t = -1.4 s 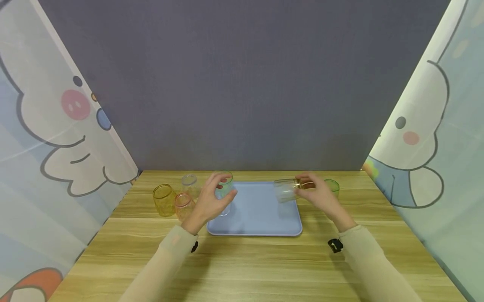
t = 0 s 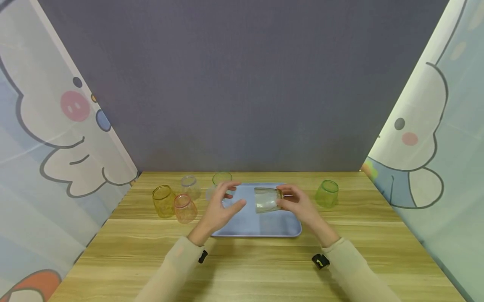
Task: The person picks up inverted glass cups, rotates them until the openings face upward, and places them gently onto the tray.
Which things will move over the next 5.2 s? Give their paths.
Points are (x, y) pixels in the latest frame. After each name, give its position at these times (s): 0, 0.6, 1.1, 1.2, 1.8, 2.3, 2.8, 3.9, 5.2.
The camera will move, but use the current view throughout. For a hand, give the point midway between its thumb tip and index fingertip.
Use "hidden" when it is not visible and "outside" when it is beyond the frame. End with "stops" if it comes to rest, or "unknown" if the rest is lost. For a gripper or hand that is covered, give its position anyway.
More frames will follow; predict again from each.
smoky amber glass cup: (268, 200) (264, 200) (262, 201) (261, 201) (259, 200) (258, 199) (259, 193) (256, 183) (249, 175)
left hand: (242, 195) (248, 198) (250, 199) (251, 199) (251, 198) (249, 196) (251, 191) (250, 181) (248, 173)
right hand: (278, 197) (273, 199) (271, 200) (271, 200) (269, 199) (267, 197) (269, 191) (285, 186) (311, 181)

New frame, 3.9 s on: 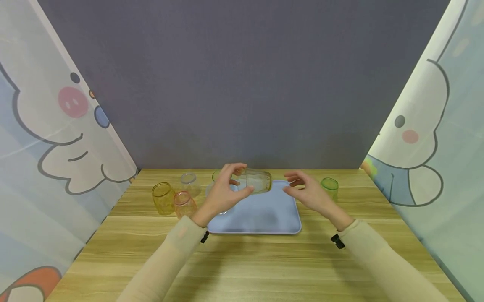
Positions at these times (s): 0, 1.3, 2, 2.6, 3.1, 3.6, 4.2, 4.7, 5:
smoky amber glass cup: (256, 180) (249, 172) (247, 175) (245, 180) (244, 183) (242, 182) (241, 179) stops
right hand: (285, 184) (311, 179) (321, 176) (323, 179) (325, 182) (325, 184) stops

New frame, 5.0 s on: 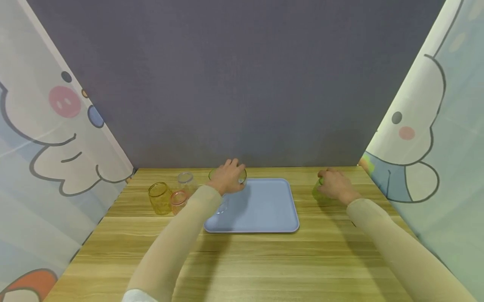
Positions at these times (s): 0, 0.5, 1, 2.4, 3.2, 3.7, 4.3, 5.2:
green glass cup: (322, 190) (322, 190) (322, 190) (318, 189) (306, 184) (301, 186) (292, 189) (280, 191)
left hand: (244, 178) (242, 179) (244, 177) (241, 174) (238, 178) (234, 182) (232, 187) (234, 189)
right hand: (323, 184) (322, 184) (322, 184) (320, 183) (310, 181) (305, 182) (297, 185) (288, 186)

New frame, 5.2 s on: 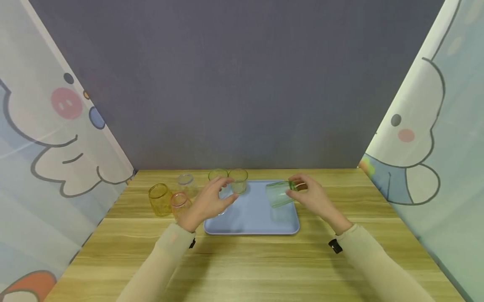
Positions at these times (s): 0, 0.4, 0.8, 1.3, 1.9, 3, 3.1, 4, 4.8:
green glass cup: (281, 193) (277, 192) (275, 190) (272, 191) (267, 193) (260, 198) (260, 198) (256, 192) (250, 189)
left hand: (235, 190) (235, 189) (237, 188) (240, 189) (244, 192) (249, 196) (249, 197) (246, 191) (243, 188)
right hand: (289, 188) (287, 187) (286, 186) (282, 187) (278, 189) (270, 195) (270, 195) (271, 191) (273, 207)

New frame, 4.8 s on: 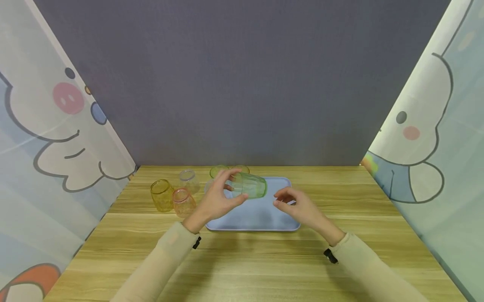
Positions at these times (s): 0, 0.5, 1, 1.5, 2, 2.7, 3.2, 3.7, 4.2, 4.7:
green glass cup: (252, 186) (247, 187) (245, 189) (244, 190) (243, 191) (243, 190) (242, 189) (242, 191) stops
left hand: (244, 185) (246, 186) (247, 190) (247, 192) stops
right hand: (274, 205) (275, 217) (276, 227) (277, 234) (279, 238) stops

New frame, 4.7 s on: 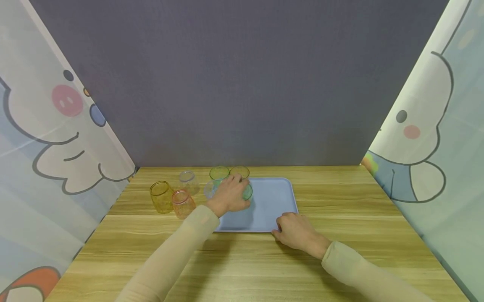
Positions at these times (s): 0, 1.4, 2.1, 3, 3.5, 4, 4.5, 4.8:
left hand: (249, 194) (245, 195) (229, 192) (199, 187) (187, 193) (186, 199) stops

